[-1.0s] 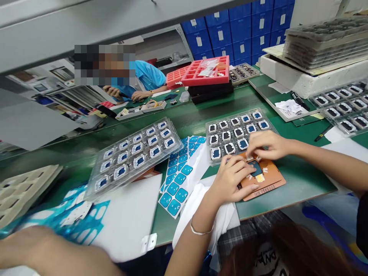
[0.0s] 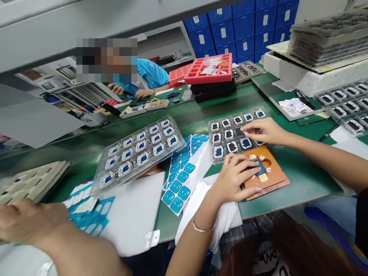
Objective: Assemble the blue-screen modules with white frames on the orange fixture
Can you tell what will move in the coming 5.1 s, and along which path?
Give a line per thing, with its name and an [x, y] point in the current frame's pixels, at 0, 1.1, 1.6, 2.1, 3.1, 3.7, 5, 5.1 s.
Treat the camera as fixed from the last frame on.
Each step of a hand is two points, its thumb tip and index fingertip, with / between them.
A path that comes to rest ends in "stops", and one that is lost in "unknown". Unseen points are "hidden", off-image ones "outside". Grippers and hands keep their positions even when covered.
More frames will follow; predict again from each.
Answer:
white plastic frame: [247, 130] [265, 159] [258, 163] [258, 164] [264, 160] [258, 160] [263, 165] [264, 164]
left hand: [264, 192]/[262, 171] [258, 180]/[257, 170] [259, 174]/[252, 159] [260, 176]/[252, 164] [261, 174]/[256, 156] [256, 170]/[252, 159] [259, 171]/[253, 163] [259, 172]/[254, 165]
right hand: [247, 135]/[241, 133] [270, 167]/[265, 161] [263, 173]/[261, 167] [263, 174]/[263, 171] [270, 171]/[257, 156] [264, 164]/[247, 152] [262, 160]/[249, 159] [263, 161]/[250, 161]

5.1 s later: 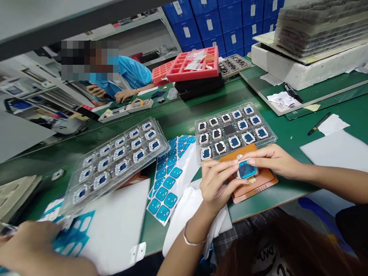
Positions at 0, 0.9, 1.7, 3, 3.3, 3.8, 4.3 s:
blue screen panel: [247, 169] [250, 172] [253, 172] [249, 170] [249, 172] [251, 138] [229, 126]
white plastic frame: [247, 169] [249, 171] [253, 170] [247, 169] [247, 171] [252, 138] [230, 125]
left hand: [246, 175]/[239, 168] [247, 177]/[242, 170] [250, 180]/[245, 172] [247, 181]/[243, 178] [249, 180]/[242, 174] [244, 170]/[246, 163] [253, 180]/[253, 173]
right hand: [247, 163]/[235, 164] [244, 167]/[240, 170] [244, 179]/[245, 177] [251, 172]/[239, 167] [250, 170]/[236, 169] [255, 141]/[249, 134] [229, 128]/[228, 127]

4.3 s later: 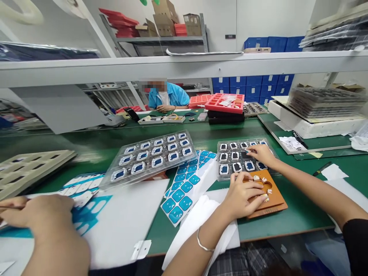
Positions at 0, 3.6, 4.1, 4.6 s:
blue screen panel: [247, 153] [267, 181] [262, 183] [261, 186]
left hand: [268, 198]/[267, 193] [265, 195]/[260, 191] [255, 187]/[256, 188] [259, 192]/[259, 190]
right hand: [247, 154]/[246, 153] [273, 182]/[266, 185] [270, 184]/[263, 186] [267, 194]/[260, 192]

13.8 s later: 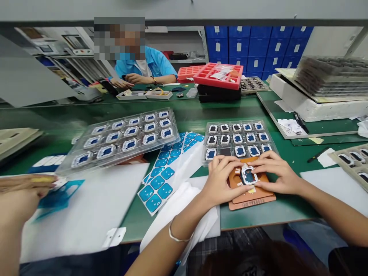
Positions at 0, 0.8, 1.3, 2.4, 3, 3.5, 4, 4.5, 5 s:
blue screen panel: [249, 176] [247, 176] [251, 176] [257, 147] [238, 151] [225, 154] stops
white plastic frame: [249, 175] [247, 176] [252, 175] [257, 147] [238, 151] [225, 154] stops
blue screen panel: hidden hidden hidden hidden hidden [169, 174] [164, 172] [249, 172] [246, 177]
left hand: [252, 189]/[244, 167] [250, 187]/[243, 169] [255, 201]/[253, 163] [219, 163]/[215, 156] [234, 161]/[233, 156] [233, 172]/[235, 163] [232, 169]/[233, 162] [228, 158]/[232, 161] [237, 180]/[243, 178]
right hand: [257, 182]/[251, 175] [254, 184]/[248, 175] [255, 186]/[252, 166] [252, 154]/[247, 142] [204, 152]/[197, 152] [169, 180]/[171, 171] [168, 175]/[161, 166] [257, 169]/[253, 174] [259, 181]/[252, 188]

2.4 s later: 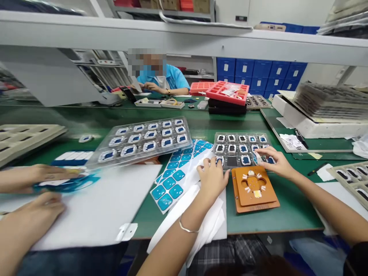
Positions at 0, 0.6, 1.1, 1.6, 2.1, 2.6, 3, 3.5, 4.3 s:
blue screen panel: [262, 156] [245, 159] [232, 161] stops
white plastic frame: [262, 156] [245, 159] [232, 161] stops
blue screen panel: hidden hidden [179, 176] [177, 174] [255, 176] [252, 181] [256, 184] stops
white plastic frame: [232, 148] [232, 148] [232, 148] [232, 148] [232, 148] [232, 148] [232, 148] [232, 149] [262, 172]
left hand: [226, 169]/[222, 163] [240, 168]/[239, 163] [238, 178]/[240, 170] [238, 175]/[238, 169] [236, 164]/[239, 168] [245, 183]/[250, 182] [255, 196]/[256, 188] [253, 199]/[256, 189] [248, 187]/[253, 181]
right hand: [258, 162]/[253, 151] [215, 157]/[208, 157] [178, 183]/[180, 174] [180, 177]/[175, 168] [262, 174]/[259, 178] [264, 186]/[257, 192] [263, 165]/[258, 172] [229, 154]/[224, 150] [261, 182]/[265, 181]

